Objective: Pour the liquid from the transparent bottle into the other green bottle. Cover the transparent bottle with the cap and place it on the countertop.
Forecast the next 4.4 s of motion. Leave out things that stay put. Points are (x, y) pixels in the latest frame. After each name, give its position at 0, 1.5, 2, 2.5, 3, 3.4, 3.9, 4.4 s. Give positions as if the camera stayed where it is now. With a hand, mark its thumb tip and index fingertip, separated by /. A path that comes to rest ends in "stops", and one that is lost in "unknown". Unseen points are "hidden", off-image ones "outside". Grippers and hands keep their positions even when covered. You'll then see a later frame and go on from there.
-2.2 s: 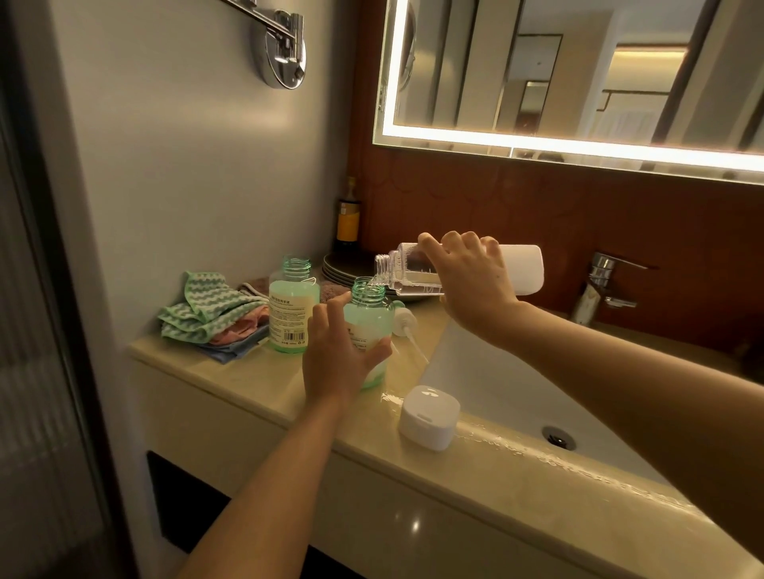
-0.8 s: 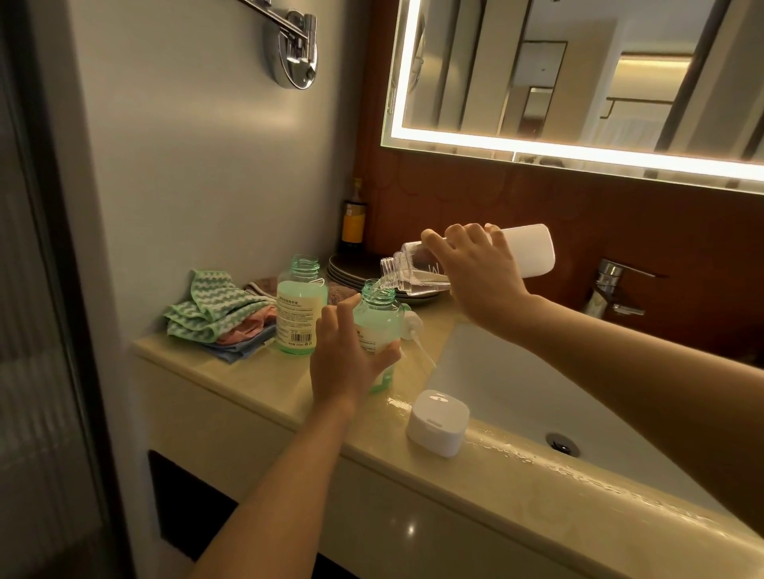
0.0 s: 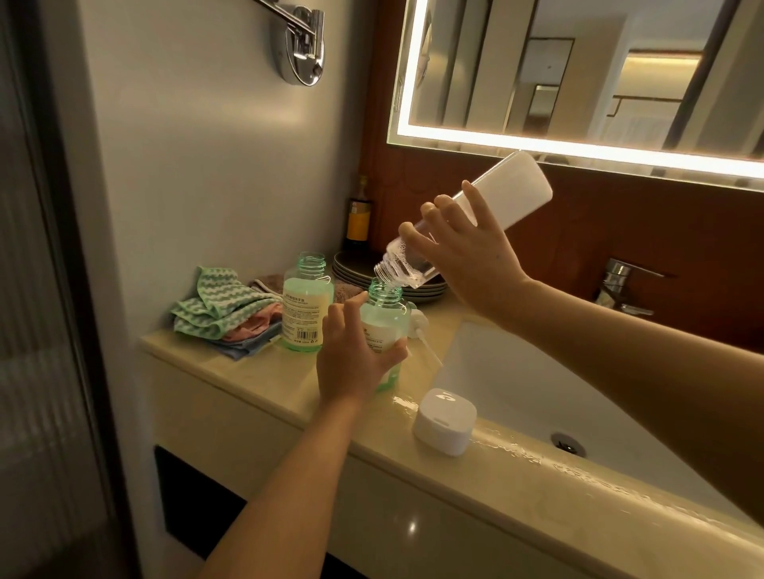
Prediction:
tall transparent bottle: (468, 218) (440, 289) (408, 313) (422, 342) (481, 362) stops
white bottle cap: (445, 421) (445, 421) (444, 422) (492, 341) (518, 262) (507, 272) stops
green labeled soap bottle: (383, 338) (422, 360) stops
left hand: (403, 335)/(362, 295) (449, 330)/(407, 269) (422, 362)/(381, 301) (445, 389)/(396, 319) (503, 405)/(452, 333) (498, 411)/(447, 339) stops
right hand: (462, 279)/(424, 230) (458, 249)/(470, 231) (428, 415)/(445, 366) (479, 329)/(496, 298) (506, 242)/(504, 228) (493, 254)/(485, 238) (484, 247)/(479, 236) (476, 243)/(492, 236)

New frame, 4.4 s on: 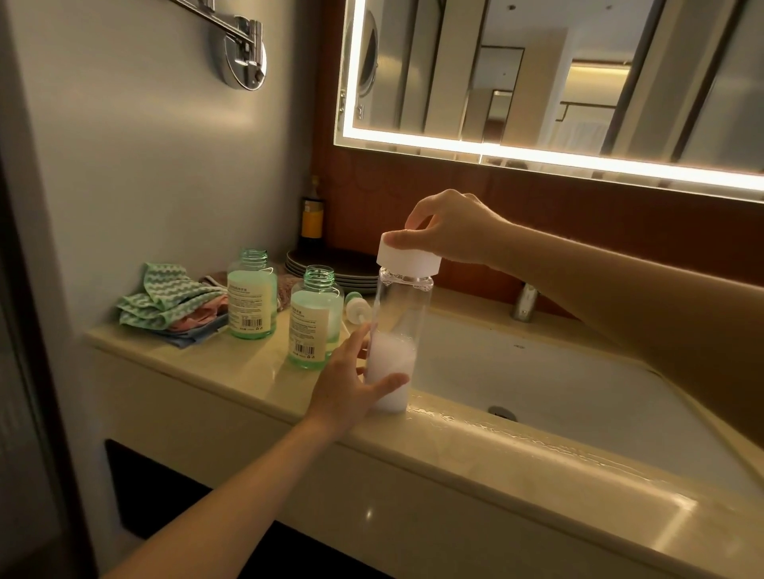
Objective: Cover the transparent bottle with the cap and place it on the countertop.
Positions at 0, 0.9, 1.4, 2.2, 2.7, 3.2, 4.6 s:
tall transparent bottle: (398, 337) (396, 338) (397, 338) (397, 338) (396, 337) (398, 340) (406, 282)
white bottle cap: (408, 254) (407, 256) (407, 257) (406, 260) (407, 261) (409, 262) (418, 228)
left hand: (410, 373)/(372, 317) (409, 373)/(373, 317) (410, 374)/(374, 317) (410, 374)/(374, 323) (413, 376)/(372, 326) (411, 376)/(378, 330) (338, 330)/(302, 284)
right hand: (382, 229)/(403, 225) (375, 245)/(401, 227) (371, 241)/(407, 226) (387, 258)/(391, 231) (377, 257)/(395, 247) (381, 260)/(392, 244) (388, 291)/(415, 275)

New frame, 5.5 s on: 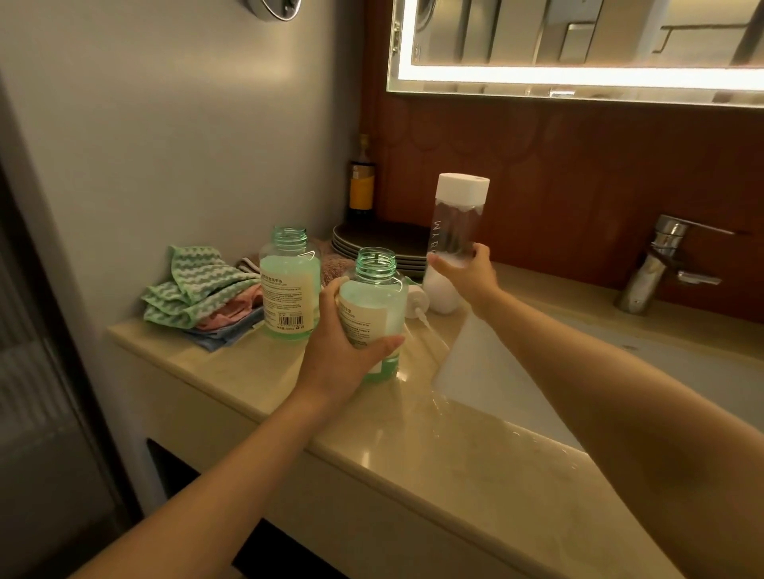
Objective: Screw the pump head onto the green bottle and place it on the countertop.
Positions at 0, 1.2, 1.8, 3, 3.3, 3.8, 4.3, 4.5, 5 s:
tall transparent bottle: (450, 253) (449, 236) stops
green and white pump head: (414, 301) (443, 188) (420, 204) (384, 258) stops
right hand: (429, 252)/(469, 246) (436, 177)/(459, 181) (402, 218)/(436, 198) (402, 259)/(396, 238) (373, 253)/(379, 238) (373, 254)/(385, 236) (395, 253)/(386, 237) (374, 246)/(401, 240) (379, 249)/(404, 237)

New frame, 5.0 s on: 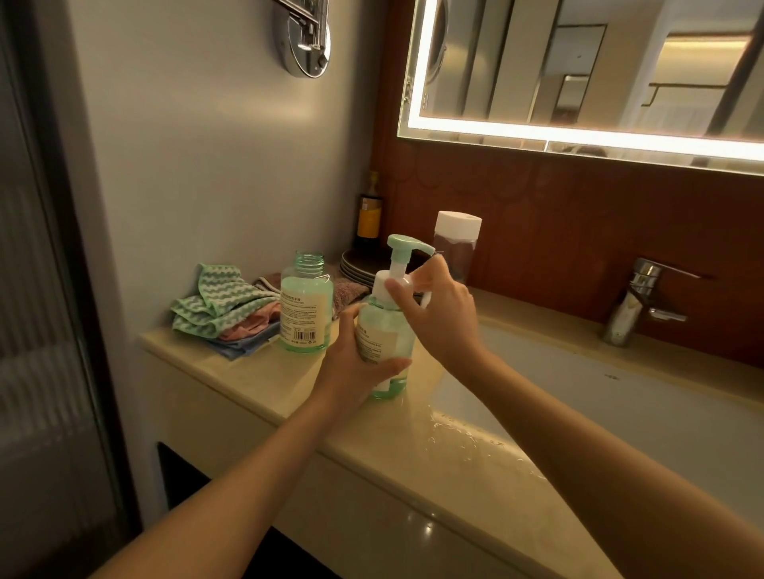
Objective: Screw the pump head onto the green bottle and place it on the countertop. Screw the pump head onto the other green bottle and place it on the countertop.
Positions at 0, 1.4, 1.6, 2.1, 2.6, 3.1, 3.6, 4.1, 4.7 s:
green labeled soap bottle: (384, 343) (384, 342) (384, 343) (385, 343) (388, 343) (430, 323) (439, 319) stops
green and white pump head: (393, 284) (392, 286) (394, 285) (393, 286) (400, 286) (443, 273) stops
green and white pump head: hidden hidden hidden hidden hidden (377, 312) (377, 312) (368, 314) (374, 285)
left hand: (407, 357)/(369, 301) (410, 360)/(369, 302) (411, 360)/(369, 302) (410, 359)/(370, 301) (414, 351)/(376, 299) (372, 328)/(343, 304) (317, 337)/(294, 308) (316, 339)/(282, 306) (343, 307)/(279, 272)
right hand: (388, 276)/(410, 267) (365, 279)/(407, 273) (371, 281)/(399, 259) (364, 286)/(402, 266) (372, 287)/(401, 269) (419, 269)/(444, 265) (378, 312)/(379, 281) (376, 323)/(380, 304) (365, 290)/(383, 269)

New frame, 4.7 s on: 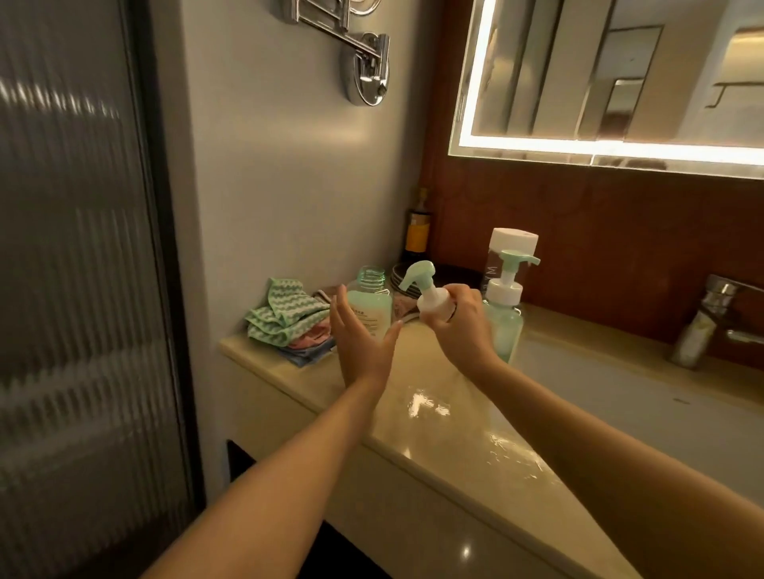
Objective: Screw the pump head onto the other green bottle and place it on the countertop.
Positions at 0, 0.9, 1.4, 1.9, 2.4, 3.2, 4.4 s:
green labeled soap bottle: (369, 313) (440, 353) stops
green and white pump head: (434, 301) (512, 194) (453, 283) (448, 299) stops
left hand: (402, 320)/(343, 287) (455, 361)/(415, 317) stops
right hand: (424, 305)/(440, 285) (496, 199)/(514, 185) (442, 287)/(451, 270) (433, 297)/(442, 275) (435, 283)/(433, 285) (455, 298)/(464, 284) (430, 284)/(439, 276)

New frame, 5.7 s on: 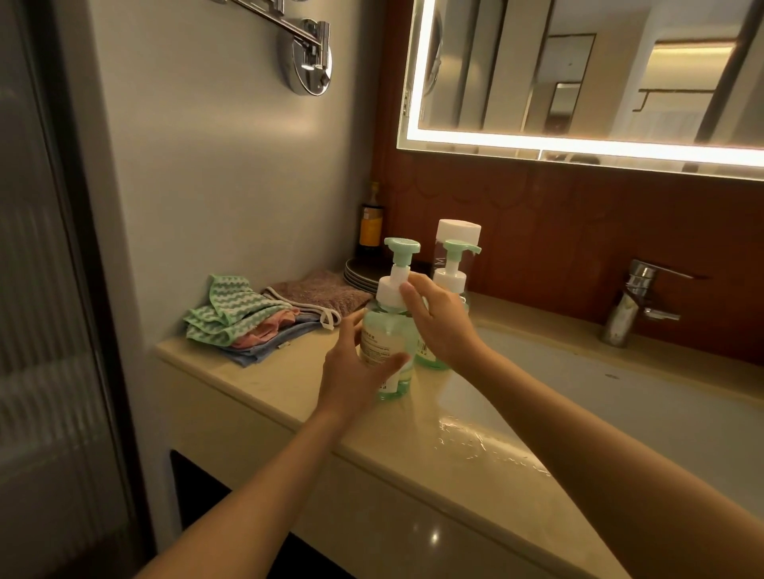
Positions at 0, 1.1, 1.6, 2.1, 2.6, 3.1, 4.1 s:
left hand: (406, 350)/(368, 308) (406, 351)/(369, 308) (406, 352)/(370, 306) (410, 355)/(372, 307) (405, 367)/(381, 317) (402, 370)/(391, 315) (392, 362)/(384, 322)
right hand: (397, 283)/(397, 279) (386, 279)/(392, 280) (389, 274)/(392, 280) (386, 272)/(386, 285) (385, 270)/(387, 286) (388, 271)/(386, 281) (384, 269)/(380, 280)

